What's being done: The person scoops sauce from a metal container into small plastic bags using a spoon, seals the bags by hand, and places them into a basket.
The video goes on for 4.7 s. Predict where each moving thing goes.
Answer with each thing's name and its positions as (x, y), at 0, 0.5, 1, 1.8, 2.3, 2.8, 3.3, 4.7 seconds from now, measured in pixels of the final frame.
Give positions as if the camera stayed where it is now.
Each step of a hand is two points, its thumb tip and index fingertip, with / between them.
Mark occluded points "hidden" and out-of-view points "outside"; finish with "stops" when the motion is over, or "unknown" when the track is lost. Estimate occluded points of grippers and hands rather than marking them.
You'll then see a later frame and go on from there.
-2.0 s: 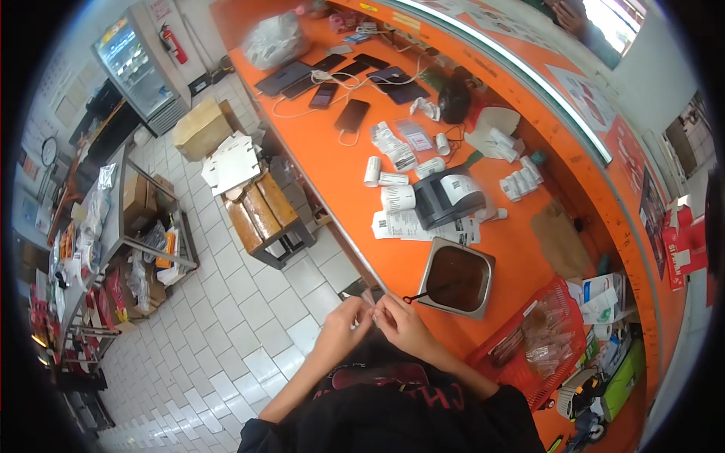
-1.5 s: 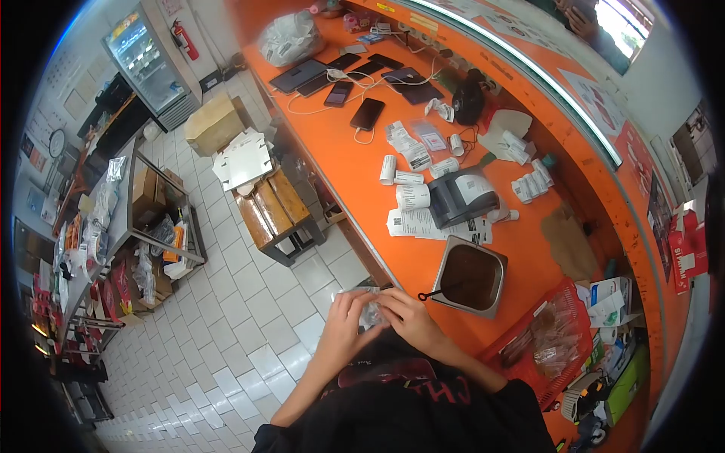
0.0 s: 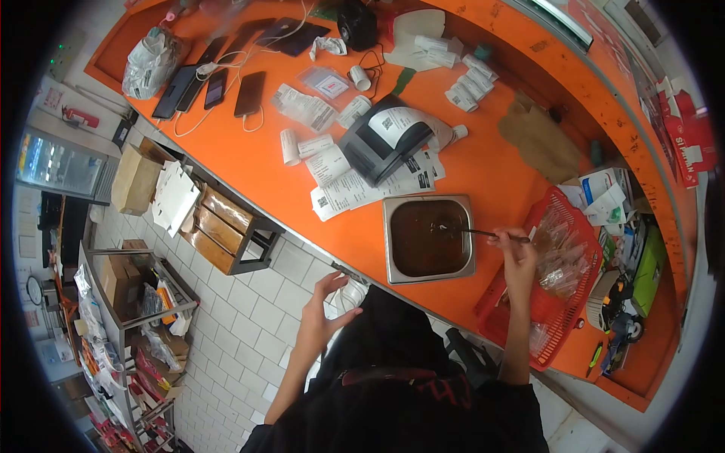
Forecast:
black long-handled ladle: (476, 232) (443, 271) (420, 269) (435, 254) (436, 254) (429, 256) (420, 271) (453, 237)
small clear zip bag: (346, 298) (351, 295) (325, 299) (332, 298) (344, 283) (339, 295) (343, 296) (333, 281)
left hand: (361, 311)/(338, 275) (368, 308)/(341, 267) (343, 311)/(311, 277) (348, 306)/(323, 278) (356, 289)/(336, 264) (356, 300)/(330, 273) (357, 299)/(336, 278) (346, 290)/(325, 266)
right hand: (497, 237)/(496, 234) (443, 278)/(443, 272) (410, 269)/(408, 263) (426, 251)/(426, 246) (428, 254)/(425, 249) (417, 256)/(416, 252) (410, 276)/(408, 270) (457, 236)/(453, 232)

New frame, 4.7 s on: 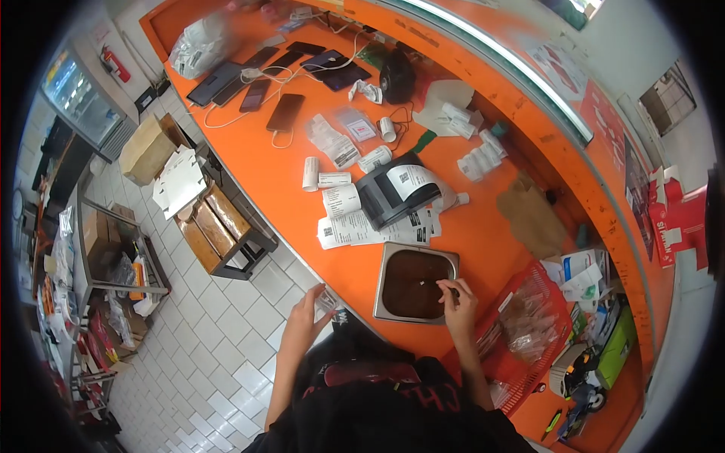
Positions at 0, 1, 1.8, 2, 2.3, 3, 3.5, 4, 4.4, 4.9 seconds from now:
black long-handled ladle: (441, 287) (441, 284) (459, 277) (440, 280) (456, 272) (433, 306) (493, 284) (598, 219) (593, 215) (581, 216)
small clear zip bag: (326, 302) (342, 286) (365, 250) (377, 246) (358, 260) (306, 289) (384, 267) (471, 277) (469, 273) (464, 271)
left hand: (336, 313)/(323, 287) (351, 291)/(345, 268) (367, 260)/(367, 230) (377, 258)/(371, 219) (358, 272)/(343, 234) (317, 301)/(277, 266) (388, 286)/(362, 217) (468, 305)/(455, 194) (466, 303)/(452, 193) (462, 303)/(446, 196)
right hand: (444, 286)/(441, 282) (438, 283)/(436, 282) (463, 290)/(459, 284) (439, 298)/(434, 292) (467, 286)/(463, 282) (476, 307)/(467, 308) (547, 296)/(543, 295) (641, 251)/(636, 241) (642, 245)/(636, 235) (634, 240)/(629, 233)

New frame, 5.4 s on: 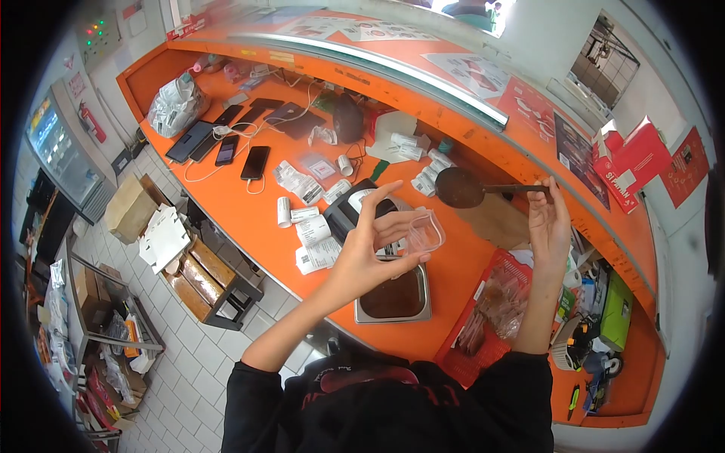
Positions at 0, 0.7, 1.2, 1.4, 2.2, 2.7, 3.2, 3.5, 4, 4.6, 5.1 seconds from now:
black long-handled ladle: (494, 188) (499, 187) (504, 195) (505, 198) (505, 191) (490, 206) (481, 207) (479, 213) (401, 296) hidden hidden
small clear zip bag: (421, 236) (423, 234) (418, 231) (417, 232) (387, 235) (404, 234) (402, 237) (394, 244) (324, 257) (194, 323) (99, 365)
left hand: (425, 258)/(398, 185) (424, 256)/(394, 172) (418, 252)/(386, 168) (419, 251)/(385, 169) (404, 249)/(364, 173) (409, 252)/(374, 178) (404, 252)/(370, 179) (404, 256)/(371, 189) (336, 268)/(302, 215) (172, 340)/(162, 308) (98, 369)/(93, 367)
right hand: (555, 182)/(548, 178) (585, 180)/(572, 181) (602, 193)/(587, 197) (605, 201)/(587, 203) (570, 201)/(573, 197) (580, 206)/(562, 208) (568, 201)/(552, 206) (550, 206)/(538, 212) (463, 242)/(467, 224) (211, 333)/(206, 324) (103, 365)/(98, 363)

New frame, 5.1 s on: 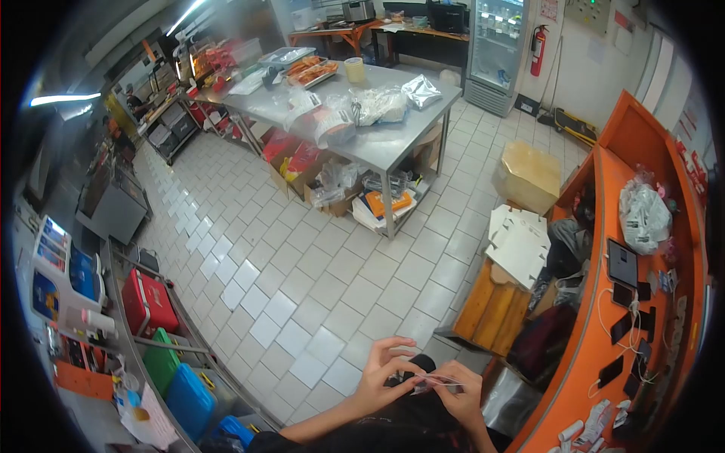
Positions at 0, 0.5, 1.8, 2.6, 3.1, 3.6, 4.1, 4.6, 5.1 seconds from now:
small clear zip bag: (431, 383) (391, 172) hidden (307, 254) (353, 231) (407, 203) (464, 173) (404, 197) (390, 299)
clear plastic bag with blue food box and receipt: (333, 123) (333, 123) (334, 118) (454, 82) (690, 158) hidden hidden hidden hidden
left hand: (422, 379)/(420, 370) (380, 176)/(378, 172) (319, 120)/(320, 119) (311, 252)/(312, 254) (457, 169)/(457, 172) unknown
right hand: (430, 381)/(431, 375) (389, 169)/(390, 163) (363, 87)/(362, 90) (468, 52)/(467, 55) unknown

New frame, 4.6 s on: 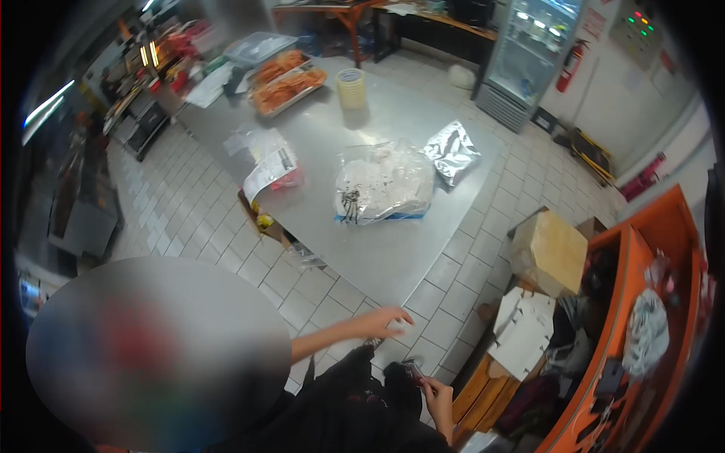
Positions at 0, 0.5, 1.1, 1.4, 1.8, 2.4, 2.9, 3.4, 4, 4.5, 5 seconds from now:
small clear zip bag: (417, 377) outside outside hidden hidden hidden hidden hidden hidden hidden hidden
left hand: (404, 339)/(412, 328) outside outside outside outside outside outside unknown
right hand: (424, 381)/(423, 379) outside outside unknown

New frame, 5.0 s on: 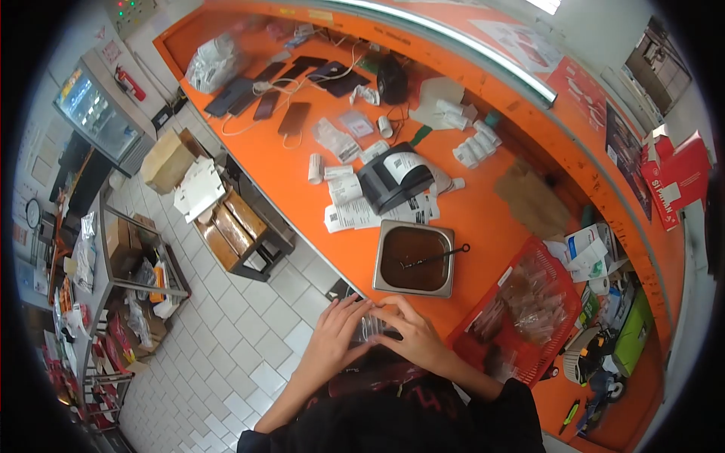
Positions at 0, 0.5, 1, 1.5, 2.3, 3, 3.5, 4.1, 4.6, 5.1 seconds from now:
black long-handled ladle: (436, 257) (436, 257) (427, 259) (435, 266) (509, 200) (528, 165) (524, 179) (542, 170) (562, 190) (557, 208)
small clear zip bag: (369, 327) (372, 325) (373, 314) (349, 303) (398, 227) (444, 227) (454, 233) (465, 220) (466, 218) (459, 224)
left hand: (372, 341)/(369, 307) (381, 339)/(377, 308) (380, 328)/(371, 297) (358, 315)/(348, 289) (404, 248)/(384, 187) (445, 252)/(430, 175) (459, 254)/(438, 175) (469, 242)/(445, 154) (470, 237)/(443, 148) (461, 241)/(441, 154)
right hand: (375, 337)/(372, 313) (387, 331)/(386, 317) (448, 247)/(444, 248) (462, 260)/(456, 261) (579, 209)/(568, 204) (605, 182)/(595, 175) (609, 187)/(594, 178) (634, 181)/(617, 173) (660, 216)/(643, 207) (654, 234)/(637, 226)

